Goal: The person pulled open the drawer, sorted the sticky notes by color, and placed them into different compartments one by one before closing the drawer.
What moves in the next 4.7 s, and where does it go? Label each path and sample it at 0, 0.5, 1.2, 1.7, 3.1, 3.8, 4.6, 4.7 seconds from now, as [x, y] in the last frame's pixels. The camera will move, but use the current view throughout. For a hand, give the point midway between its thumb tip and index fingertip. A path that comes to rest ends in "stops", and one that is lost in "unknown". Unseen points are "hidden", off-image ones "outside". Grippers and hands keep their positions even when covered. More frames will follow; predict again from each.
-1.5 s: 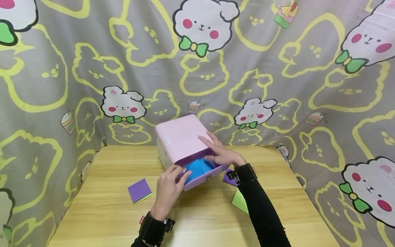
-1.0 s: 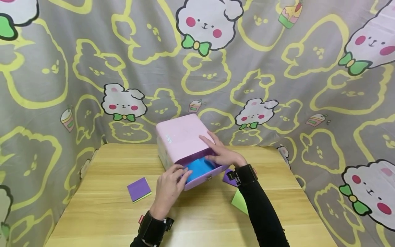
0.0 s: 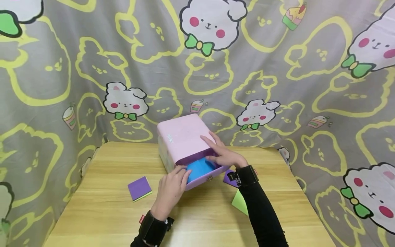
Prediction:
right hand: [203, 147] [203, 147] [204, 147] [206, 144] [206, 140] stops

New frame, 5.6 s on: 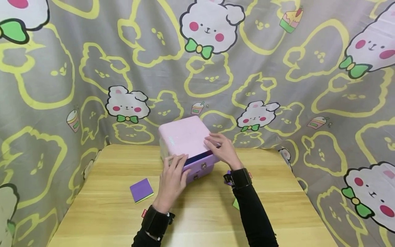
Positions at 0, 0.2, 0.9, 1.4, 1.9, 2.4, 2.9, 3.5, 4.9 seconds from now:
left hand: [189, 163] [188, 165] [188, 164] [185, 160] [181, 157] [182, 156] [182, 156] [182, 155] [180, 160]

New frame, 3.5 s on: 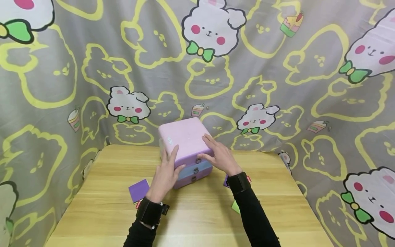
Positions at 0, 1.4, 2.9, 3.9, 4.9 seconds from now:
left hand: [181, 156] [179, 161] [200, 183] stops

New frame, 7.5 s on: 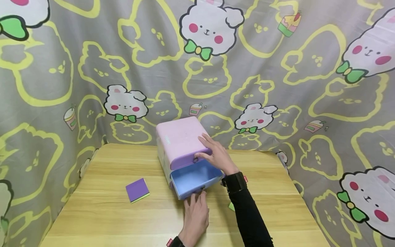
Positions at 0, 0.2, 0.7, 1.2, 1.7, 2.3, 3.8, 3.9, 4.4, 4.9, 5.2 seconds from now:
left hand: [207, 202] [207, 203] [208, 206] [208, 208] [199, 211] [169, 190] [139, 190] stops

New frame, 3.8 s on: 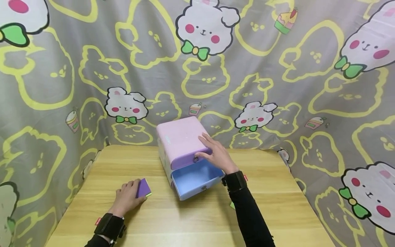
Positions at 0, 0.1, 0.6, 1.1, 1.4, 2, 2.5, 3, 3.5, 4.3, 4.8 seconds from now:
purple sticky note pad: [141, 189] [142, 189] [142, 188] [142, 187] [142, 187] [144, 192] [144, 188] [148, 183] [158, 181] [177, 175] [184, 174]
left hand: [141, 190] [142, 191] [141, 192] [140, 190] [140, 191] [138, 188] [137, 189] [137, 187] [148, 187] [169, 180] [178, 173]

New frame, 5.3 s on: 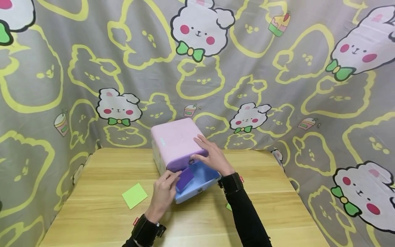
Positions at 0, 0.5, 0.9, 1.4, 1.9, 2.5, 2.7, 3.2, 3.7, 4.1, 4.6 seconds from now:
purple sticky note pad: [185, 178] [188, 181] stops
left hand: [179, 176] [185, 178] [188, 180] [189, 181] [188, 180] [190, 178] [191, 177] [187, 166] [184, 155] stops

